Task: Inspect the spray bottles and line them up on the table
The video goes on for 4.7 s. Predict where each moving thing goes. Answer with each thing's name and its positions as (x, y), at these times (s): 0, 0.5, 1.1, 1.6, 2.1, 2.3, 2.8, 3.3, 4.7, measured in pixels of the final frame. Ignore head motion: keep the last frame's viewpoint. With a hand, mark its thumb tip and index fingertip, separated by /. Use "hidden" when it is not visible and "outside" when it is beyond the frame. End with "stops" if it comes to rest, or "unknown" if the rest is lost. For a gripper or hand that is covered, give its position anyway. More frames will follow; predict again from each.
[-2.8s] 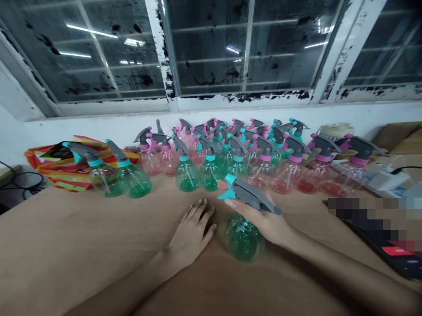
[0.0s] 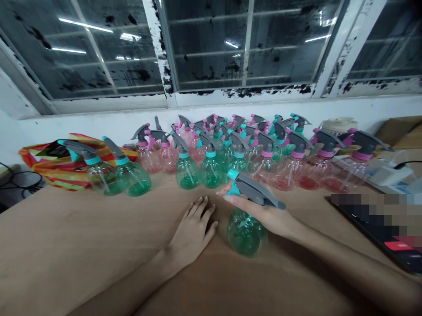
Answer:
green spray bottle: (249, 222) (250, 223) (251, 224) (231, 205) (153, 184) (160, 177) (158, 170) stops
green spray bottle: (187, 167) (187, 167) (187, 167) (187, 167) (187, 167) (187, 167) (187, 167) (188, 172) (252, 224)
left hand: (215, 222)/(215, 207) (214, 222)/(214, 207) (214, 219)/(215, 206) (216, 223)/(215, 210) (218, 229)/(215, 216) (219, 229)/(216, 216) (219, 229)/(216, 217) (217, 229)/(214, 213) (255, 251)/(245, 208)

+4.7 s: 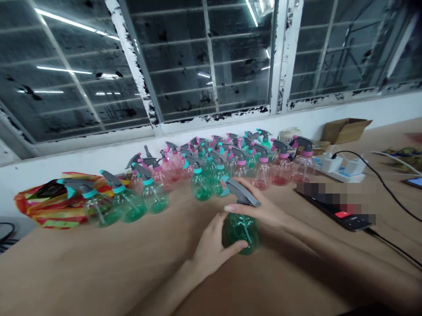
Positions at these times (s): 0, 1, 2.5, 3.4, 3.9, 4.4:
green spray bottle: (241, 223) (238, 215) (242, 221) stops
left hand: (244, 242)/(231, 209) (217, 228)/(214, 211) stops
right hand: (230, 209)/(226, 185) (221, 194)/(220, 190) (224, 196)/(229, 201) (224, 197)/(226, 199) (223, 199)/(220, 194) (222, 197)/(221, 193)

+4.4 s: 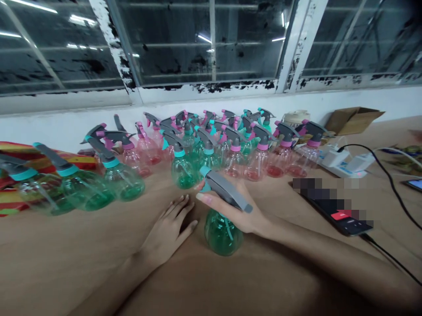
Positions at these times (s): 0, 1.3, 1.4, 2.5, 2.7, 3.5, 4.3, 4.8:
green spray bottle: (224, 221) (229, 220) (228, 220) (235, 227) (211, 214) (152, 178) (152, 173) (152, 173)
green spray bottle: (183, 166) (183, 166) (183, 166) (183, 166) (183, 166) (183, 166) (178, 173) (190, 210)
left hand: (194, 221)/(193, 203) (193, 220)/(194, 203) (194, 221)/(194, 204) (196, 226)/(194, 209) (198, 227)/(195, 211) (200, 230)/(196, 214) (194, 225)/(194, 212) (195, 233)/(178, 200)
right hand: (199, 200)/(200, 192) (204, 202)/(207, 194) (203, 202)/(210, 200) (236, 233)/(233, 222) (212, 215)/(216, 201) (139, 170)/(153, 167) (170, 169)/(187, 159) (178, 213)/(200, 196)

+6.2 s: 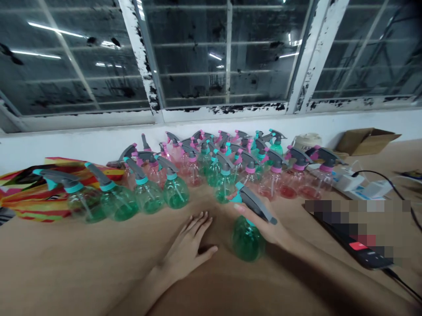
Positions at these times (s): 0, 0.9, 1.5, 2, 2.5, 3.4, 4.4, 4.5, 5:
green spray bottle: (249, 231) (248, 230) (250, 235) (251, 237) (250, 236) (251, 238) (253, 238) (252, 238) (255, 247)
right hand: (237, 208)/(233, 201) (235, 208)/(229, 198) (236, 210)/(232, 206) (235, 214)/(228, 195) (237, 208)/(235, 209) (237, 212)/(231, 205) (237, 214)/(232, 205) (237, 214)/(232, 206) (238, 219)/(236, 222)

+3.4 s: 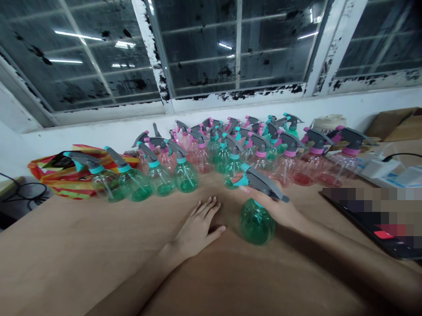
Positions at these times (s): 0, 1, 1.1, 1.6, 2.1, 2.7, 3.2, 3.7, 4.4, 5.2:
green spray bottle: (258, 214) (259, 214) (259, 214) (261, 222) (256, 219) (249, 215) (206, 172) stops
right hand: (244, 189)/(237, 183) (244, 191)/(238, 183) (244, 191)/(239, 184) (244, 195)/(242, 199) unknown

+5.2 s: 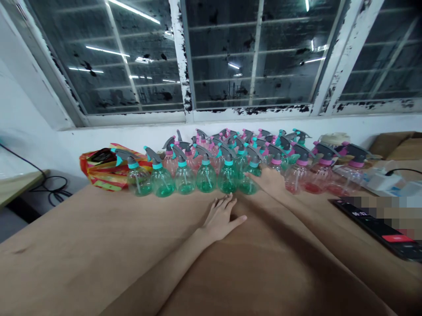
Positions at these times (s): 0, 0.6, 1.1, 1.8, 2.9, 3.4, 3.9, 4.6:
green spray bottle: (251, 176) (277, 214) (275, 214) (272, 213) (272, 209) stops
right hand: (246, 173)/(258, 170) (275, 215)/(279, 199) unknown

